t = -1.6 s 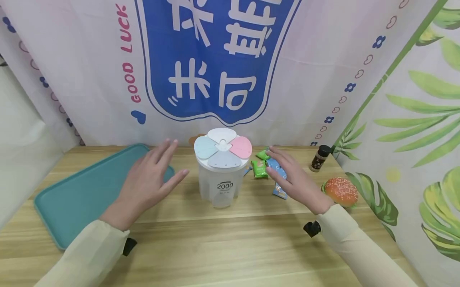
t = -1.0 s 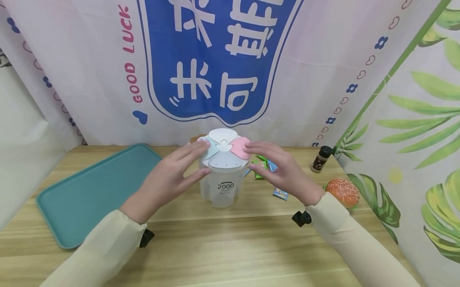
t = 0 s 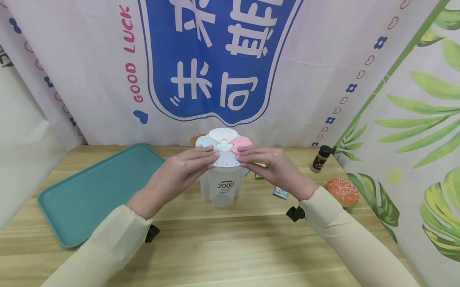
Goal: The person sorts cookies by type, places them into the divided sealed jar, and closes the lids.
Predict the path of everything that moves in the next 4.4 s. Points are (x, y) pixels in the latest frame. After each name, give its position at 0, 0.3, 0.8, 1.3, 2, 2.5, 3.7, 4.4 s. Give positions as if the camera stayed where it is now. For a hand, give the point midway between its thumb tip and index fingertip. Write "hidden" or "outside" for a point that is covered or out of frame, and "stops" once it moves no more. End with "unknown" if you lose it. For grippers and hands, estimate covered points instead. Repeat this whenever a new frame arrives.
pale blue jar lid flap: (226, 160) (227, 159) (227, 159) (227, 157) (226, 149) (226, 143) (226, 140) (227, 140)
left hand: (209, 164) (209, 163) (209, 163) (209, 161) (211, 155) (212, 151) stops
right hand: (234, 164) (235, 164) (235, 164) (236, 160) (234, 151) (233, 141) (233, 138) (247, 135)

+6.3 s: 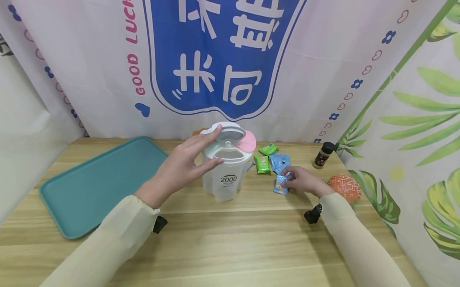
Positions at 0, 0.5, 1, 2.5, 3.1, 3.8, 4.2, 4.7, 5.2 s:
blue cookie packet: (281, 185) (275, 172) (274, 144) (227, 157) (227, 157) (226, 189) stops
right hand: (275, 181) (268, 167) (268, 138) (224, 159) (224, 160) (223, 163) (238, 150) (273, 146) (283, 166)

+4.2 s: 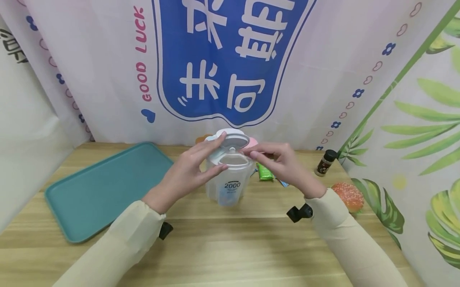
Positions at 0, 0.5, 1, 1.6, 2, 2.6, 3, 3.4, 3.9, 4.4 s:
blue cookie packet: (287, 176) (287, 176) (286, 176) (287, 176) (290, 174) (291, 159) (285, 141) (270, 137) (244, 147) (233, 159)
right hand: (242, 155) (276, 152) (285, 172) (284, 174) (286, 170) (286, 154) (281, 136) (268, 132) (242, 144) (231, 161)

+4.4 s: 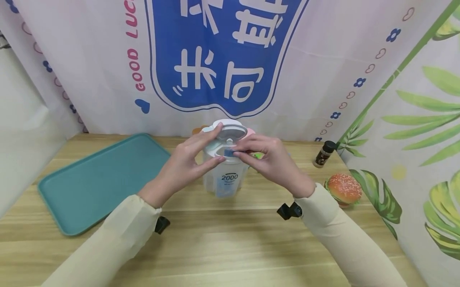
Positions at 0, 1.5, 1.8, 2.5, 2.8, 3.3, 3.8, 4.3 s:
right hand: (228, 154) (225, 159) (239, 150) (275, 149) (273, 156) (273, 157) (275, 159) (277, 161)

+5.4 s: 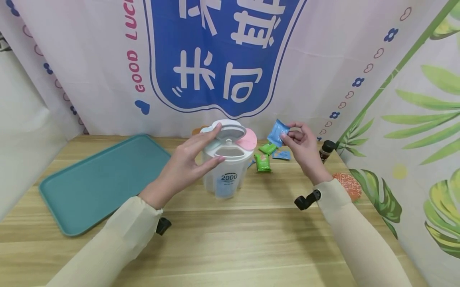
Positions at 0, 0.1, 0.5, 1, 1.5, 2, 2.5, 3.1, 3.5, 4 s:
blue cookie packet: (278, 133) (276, 130) (258, 129) (237, 142) (229, 151) hidden hidden hidden hidden hidden
right hand: (277, 131) (277, 127) (261, 127) (240, 140) (232, 152) (231, 159) (230, 159) (263, 135) (276, 149) (275, 155)

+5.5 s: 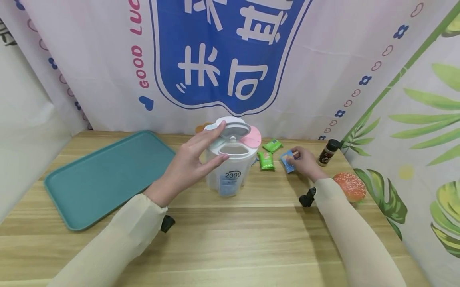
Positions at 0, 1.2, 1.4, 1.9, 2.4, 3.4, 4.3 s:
blue cookie packet: (289, 162) (264, 120) (250, 130) (230, 144) (230, 150) hidden hidden
right hand: (282, 155) (267, 116) (254, 126) (235, 147) (230, 155) (241, 145) (244, 151)

